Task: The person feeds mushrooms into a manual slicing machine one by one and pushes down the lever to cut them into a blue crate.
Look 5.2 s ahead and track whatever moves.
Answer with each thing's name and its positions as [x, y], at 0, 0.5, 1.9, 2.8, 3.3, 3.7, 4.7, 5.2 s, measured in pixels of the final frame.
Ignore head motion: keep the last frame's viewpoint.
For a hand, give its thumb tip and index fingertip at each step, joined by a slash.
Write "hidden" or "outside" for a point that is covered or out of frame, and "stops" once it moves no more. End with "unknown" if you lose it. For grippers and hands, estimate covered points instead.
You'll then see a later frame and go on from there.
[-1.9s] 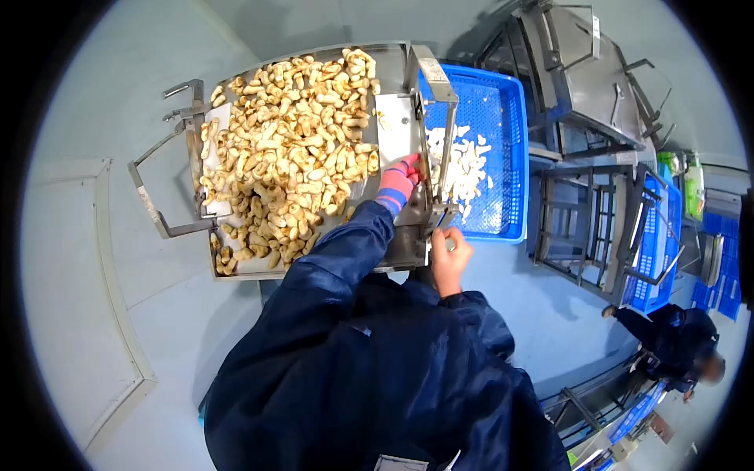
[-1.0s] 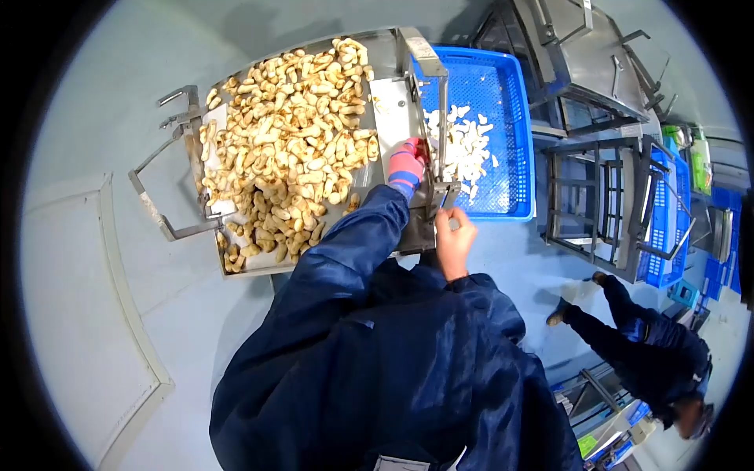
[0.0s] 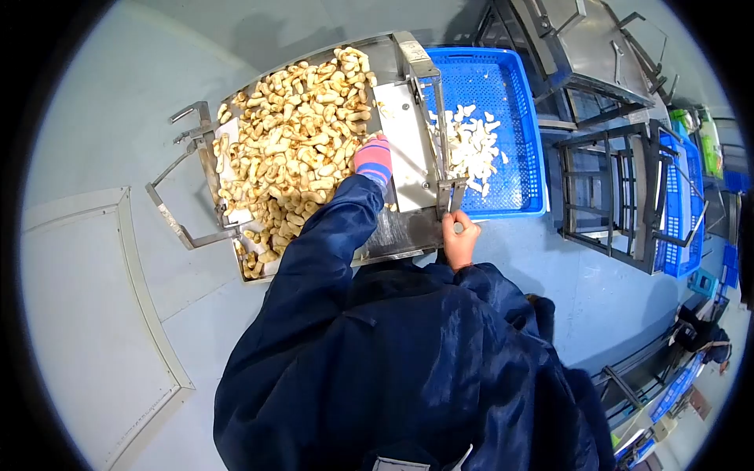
pale mushroom: [371, 138] [426, 144] hidden hidden hidden hidden hidden hidden
left hand: [385, 153]/[378, 141] [424, 150]/[422, 140] [429, 147]/[426, 141] [422, 148]/[420, 146] [425, 140]/[424, 137] [426, 146]/[425, 143] [435, 131]/[439, 122] [374, 169]/[375, 156]

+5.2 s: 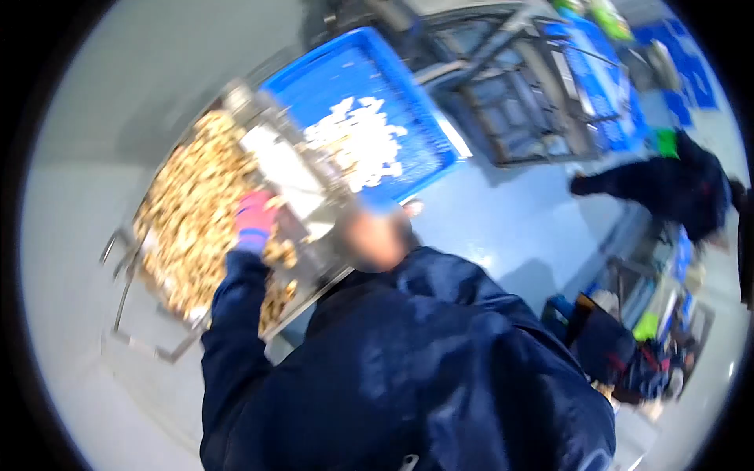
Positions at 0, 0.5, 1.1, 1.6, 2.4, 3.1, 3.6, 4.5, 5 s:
pale mushroom: [276, 201] [310, 156] [310, 160] [311, 159] hidden hidden hidden hidden hidden
left hand: [273, 208]/[269, 196] [298, 155]/[304, 151] [312, 167]/[300, 153] [312, 168]/[304, 154] [315, 166]/[309, 159] [311, 165]/[310, 156] [306, 162]/[295, 159] [312, 167]/[309, 159] [303, 169]/[299, 162]
right hand: [354, 225]/[356, 225] [352, 218]/[357, 217] [341, 206]/[352, 213] [350, 214]/[359, 219] [353, 218]/[359, 223] [350, 216]/[358, 223] [340, 208]/[350, 215] [344, 213]/[353, 221] [348, 215]/[358, 222]

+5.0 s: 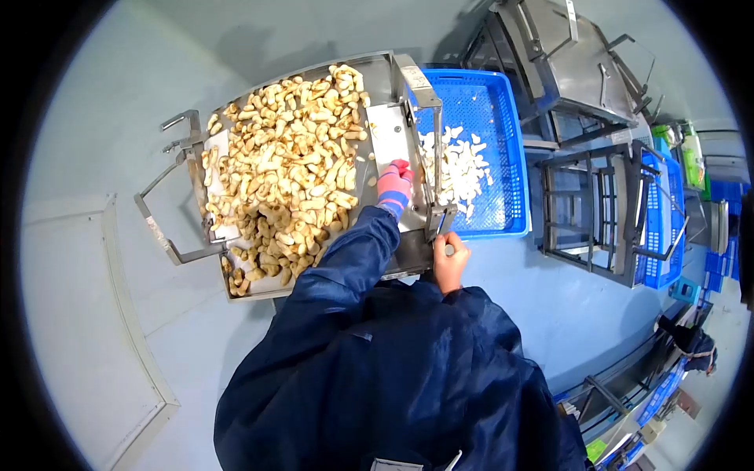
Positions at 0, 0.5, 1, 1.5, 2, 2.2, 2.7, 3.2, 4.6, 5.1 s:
pale mushroom: hidden hidden hidden [349, 113] [400, 165] [416, 171] [417, 170] [418, 170] hidden hidden
pale mushroom: hidden hidden hidden hidden hidden hidden hidden hidden [367, 138] [413, 176]
left hand: [408, 173]/[408, 166] [415, 180]/[416, 172] [414, 174]/[416, 168] [359, 129]/[359, 123] [398, 169]/[395, 160] [416, 176]/[414, 164] [417, 179]/[414, 163] [415, 179]/[416, 164] [364, 138]/[366, 127] [416, 180]/[414, 168]
right hand: [437, 236]/[440, 246] [438, 236]/[439, 245] [436, 239]/[438, 248] [433, 242]/[441, 233] [446, 252]/[436, 253] [444, 239]/[447, 236] [438, 232]/[442, 229] [442, 229]/[445, 240] [442, 242]/[443, 245] [442, 242]/[444, 245]

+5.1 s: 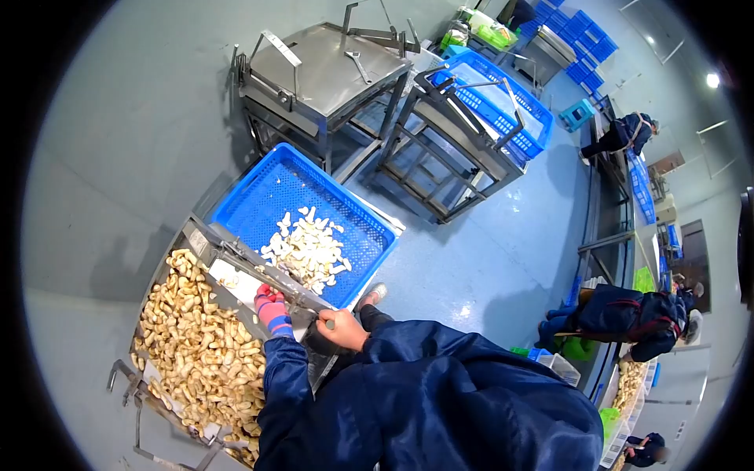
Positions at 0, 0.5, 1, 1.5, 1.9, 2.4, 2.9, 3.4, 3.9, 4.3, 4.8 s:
pale mushroom: hidden hidden hidden hidden hidden hidden hidden hidden [233, 326] [253, 294] [267, 283]
left hand: [278, 292]/[269, 285] [275, 292]/[265, 282] [279, 292]/[267, 283] [278, 291]/[267, 282] [277, 288]/[267, 281] [265, 278]/[260, 269] [260, 338]/[255, 330] [248, 357]/[241, 350] [247, 327]/[236, 324] [262, 295]/[245, 293] [269, 290]/[264, 285]
right hand: [319, 322]/[324, 322] [309, 322]/[312, 320] [305, 320]/[315, 323] [312, 320]/[320, 322] [320, 324]/[325, 325] [321, 325]/[326, 325] [321, 324]/[325, 324] [319, 325]/[323, 325] [318, 321]/[326, 324] [308, 320]/[318, 322] [304, 319]/[313, 321]

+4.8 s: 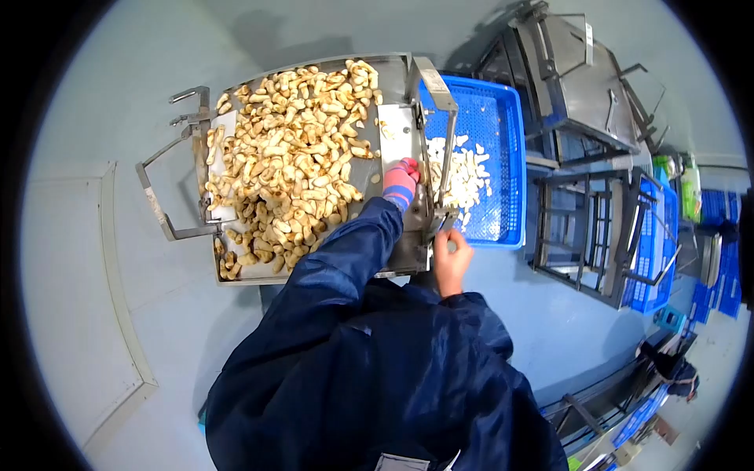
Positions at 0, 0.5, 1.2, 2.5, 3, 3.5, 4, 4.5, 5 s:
pale mushroom: hidden hidden hidden [369, 150] [403, 158] [414, 163] [421, 166] hidden hidden
left hand: [415, 174]/[415, 165] [414, 174]/[414, 164] [417, 172]/[418, 164] [370, 147]/[363, 144] [409, 161]/[406, 151] [411, 166]/[412, 155] stops
right hand: [441, 231]/[443, 240] [432, 238]/[435, 242] [439, 244]/[440, 250] [438, 245]/[439, 242] [437, 241]/[437, 242] [439, 242]/[439, 245] [442, 238]/[442, 238] [424, 234]/[436, 238] [438, 242]/[440, 240]

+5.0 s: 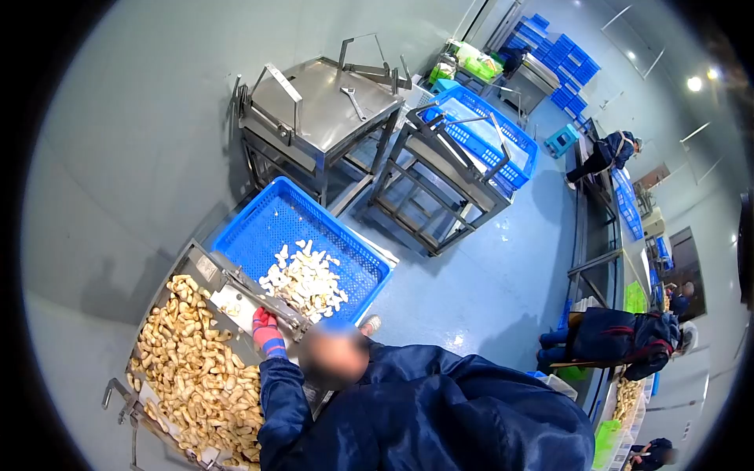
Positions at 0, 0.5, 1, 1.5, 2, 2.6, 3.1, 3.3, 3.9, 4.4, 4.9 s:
pale mushroom: hidden hidden hidden hidden hidden hidden hidden [255, 389] [271, 318] stops
left hand: [270, 314]/[262, 305] [272, 316]/[262, 306] [271, 312]/[265, 306] [263, 309]/[260, 307] [266, 302]/[260, 303] [270, 301]/[263, 297] [217, 387]/[208, 381] [251, 394]/[242, 386] [276, 321]/[267, 315] stops

